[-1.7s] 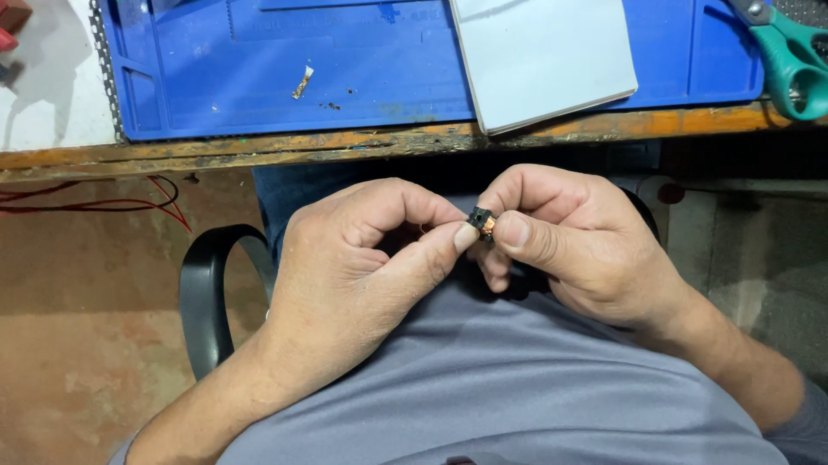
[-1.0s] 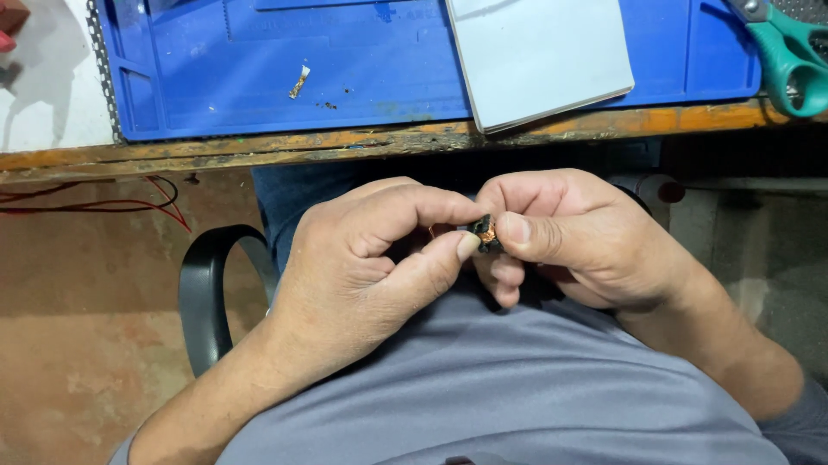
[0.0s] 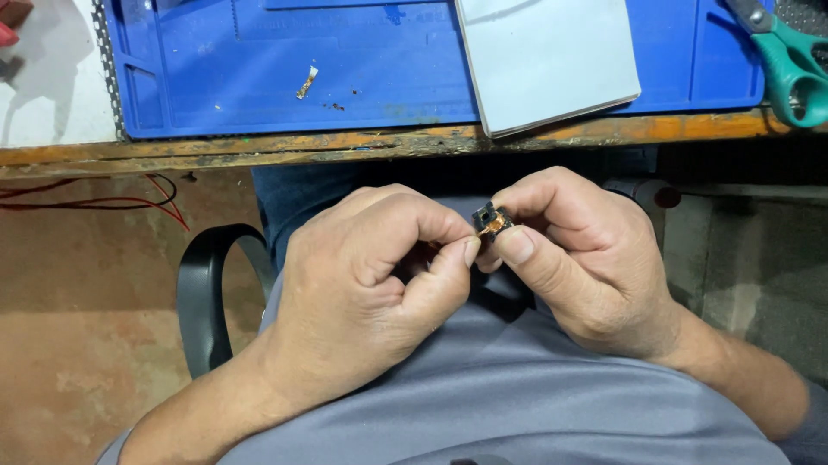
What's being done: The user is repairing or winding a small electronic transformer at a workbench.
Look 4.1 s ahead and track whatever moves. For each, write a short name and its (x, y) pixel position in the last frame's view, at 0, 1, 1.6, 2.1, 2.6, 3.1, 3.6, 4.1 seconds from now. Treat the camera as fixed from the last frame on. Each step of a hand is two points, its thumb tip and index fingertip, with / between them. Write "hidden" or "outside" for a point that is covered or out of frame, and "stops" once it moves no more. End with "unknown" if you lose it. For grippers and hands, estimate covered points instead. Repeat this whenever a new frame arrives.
small black transformer with copper winding: (493, 222) (486, 233) (484, 232) (476, 234) (474, 235) (473, 235) (469, 241) (475, 243)
left hand: (466, 240)/(459, 252) (466, 240)/(459, 252) (451, 225)/(461, 216) (455, 231)/(447, 219) (460, 240)/(453, 217) (456, 241)/(453, 210) (458, 249)/(454, 216) (462, 245)/(456, 227)
right hand: (506, 240)/(489, 227) (507, 238)/(486, 253) (478, 255)/(488, 228) (480, 261)/(474, 225) (490, 251)/(478, 227) (479, 266)/(479, 219) (470, 264)/(487, 222) (475, 259)/(495, 224)

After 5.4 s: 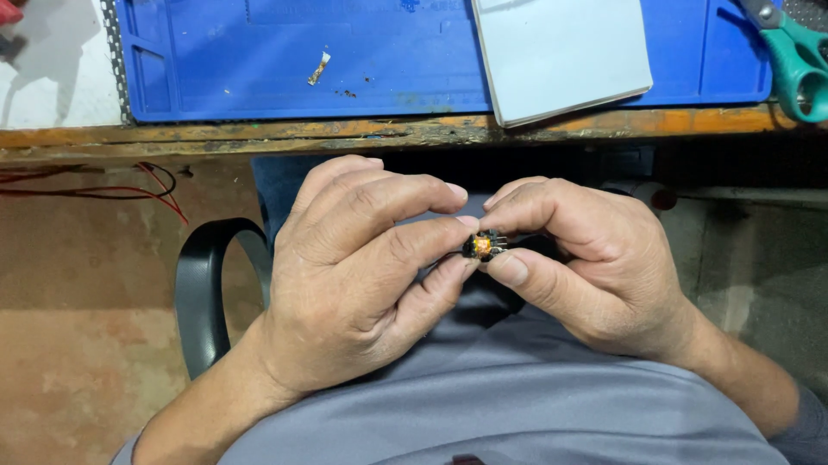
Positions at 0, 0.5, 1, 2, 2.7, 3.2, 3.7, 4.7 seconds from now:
small black transformer with copper winding: (483, 244) (487, 240) (482, 238) (506, 215) (475, 222) (465, 200) (412, 83) (424, 75)
left hand: (470, 252)/(466, 228) (473, 248)/(458, 222) (455, 248)/(453, 260) (462, 227)/(435, 170) (463, 236)/(451, 210) (457, 214)/(453, 178) (412, 104)/(406, 52) (418, 88)/(412, 37)
right hand: (500, 263)/(483, 234) (509, 261)/(494, 222) (505, 255)/(487, 232) (519, 232)/(510, 215) (478, 266)/(497, 212) (465, 233)/(465, 205) (635, 210)/(627, 167) outside

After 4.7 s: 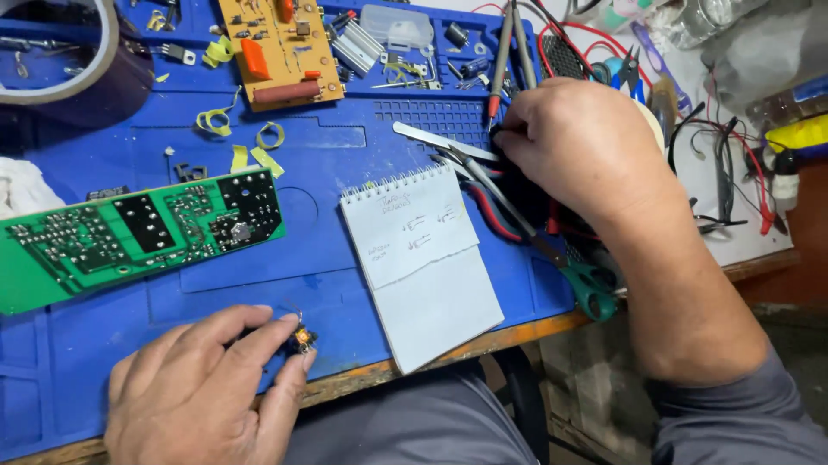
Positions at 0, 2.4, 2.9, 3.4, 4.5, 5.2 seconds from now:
small black transformer with copper winding: (301, 338) (304, 347) (307, 344) (319, 341) (293, 361) (281, 351)
left hand: (298, 349)/(288, 315) (315, 366)/(281, 336) (316, 359)/(290, 342) (328, 348)/(313, 327) (301, 377)/(281, 354) (283, 358)/(267, 341)

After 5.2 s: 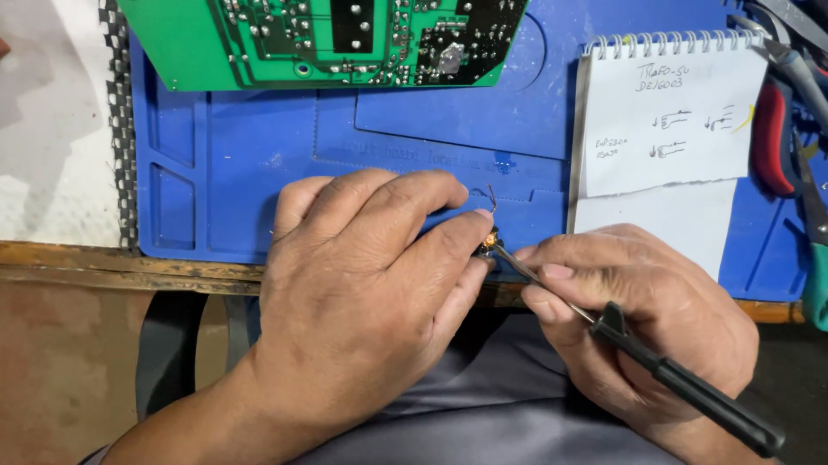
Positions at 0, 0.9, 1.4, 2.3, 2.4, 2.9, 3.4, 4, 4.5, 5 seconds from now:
small black transformer with copper winding: (488, 242) (517, 334) (527, 389) (523, 375) (522, 374) (521, 375) (521, 377) (528, 377) (525, 377) (513, 372)
black-handled precision screwdriver: (637, 349) (717, 464) outside outside outside outside outside outside outside outside
left hand: (480, 250)/(481, 224) (511, 356)/(521, 302) (519, 415)/(533, 356) (519, 392)/(530, 349) (518, 391)/(529, 350) (517, 390)/(529, 351) (518, 391)/(529, 355) (521, 399)/(537, 344) (532, 401)/(535, 350) (526, 384)/(526, 349)
right hand: (548, 298)/(534, 261) (604, 393)/(623, 381) (611, 450)/(614, 441) (611, 436)/(613, 406) (610, 433)/(612, 405) (612, 432)/(612, 405) (618, 434)/(613, 407) (615, 423)/(612, 394) (615, 427)/(613, 397) (596, 426)/(591, 402)

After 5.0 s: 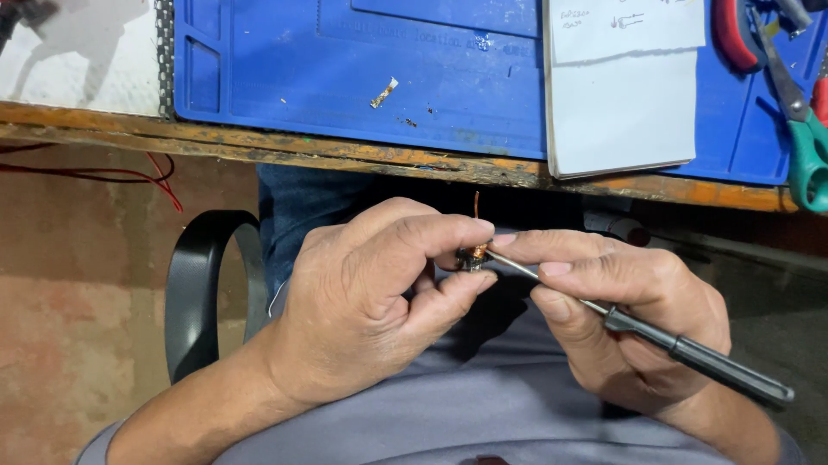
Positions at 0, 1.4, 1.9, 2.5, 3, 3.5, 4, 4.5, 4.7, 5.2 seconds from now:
small black transformer with copper winding: (475, 254) (479, 255) (483, 263) (478, 257) (474, 253) (474, 240) (473, 193) (464, 188) stops
black-handled precision screwdriver: (639, 328) (649, 327) (643, 331) (627, 341) (628, 336) (629, 328) (609, 276) (579, 278) stops
left hand: (488, 269)/(483, 229) (489, 264)/(484, 230) (496, 265)/(487, 233) (465, 268)/(484, 231) (485, 281)/(477, 220) (487, 273)/(477, 208) (451, 192)/(465, 155) (454, 200)/(456, 158) (452, 205)/(455, 159) (452, 186)/(447, 176)
right hand: (551, 299)/(543, 272) (557, 302)/(551, 273) (552, 306)/(543, 282) (534, 304)/(522, 280) (543, 312)/(531, 288) (540, 296)/(533, 265) (522, 240)/(523, 217) (501, 241)/(500, 222) stops

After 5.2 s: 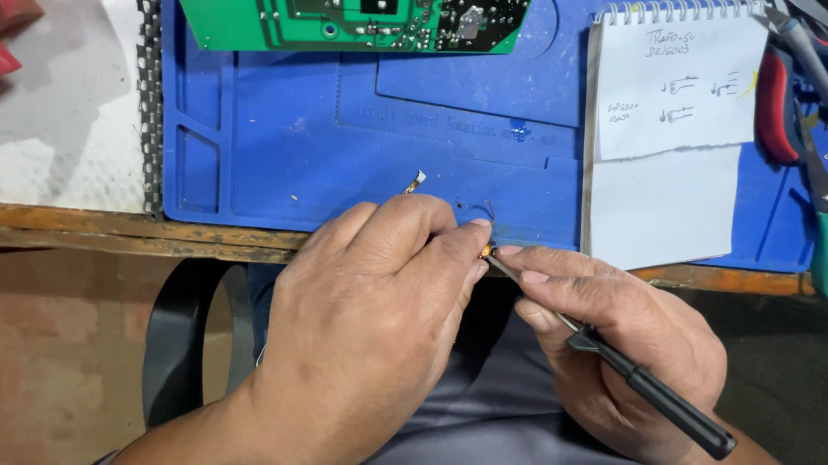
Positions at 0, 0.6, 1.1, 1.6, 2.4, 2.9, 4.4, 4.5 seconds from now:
small black transformer with copper winding: (486, 252) (492, 253) (487, 257) (488, 256) (487, 260) (489, 262) (493, 273) (493, 277)
black-handled precision screwdriver: (608, 354) (596, 370) (593, 377) (593, 375) (593, 373) (611, 369) (661, 384) (652, 384)
left hand: (475, 249)/(471, 239) (464, 250)/(478, 235) (465, 248)/(473, 240) (464, 247)/(471, 243) (463, 251)/(475, 244) (467, 257)/(477, 245) (495, 286)/(488, 249) (497, 288)/(490, 253)
right hand: (527, 302)/(524, 285) (527, 309)/(525, 289) (522, 321)/(527, 291) (527, 320)/(527, 290) (551, 323)/(525, 292) (536, 316)/(529, 292) (572, 335)/(562, 305) (567, 336)/(558, 309)

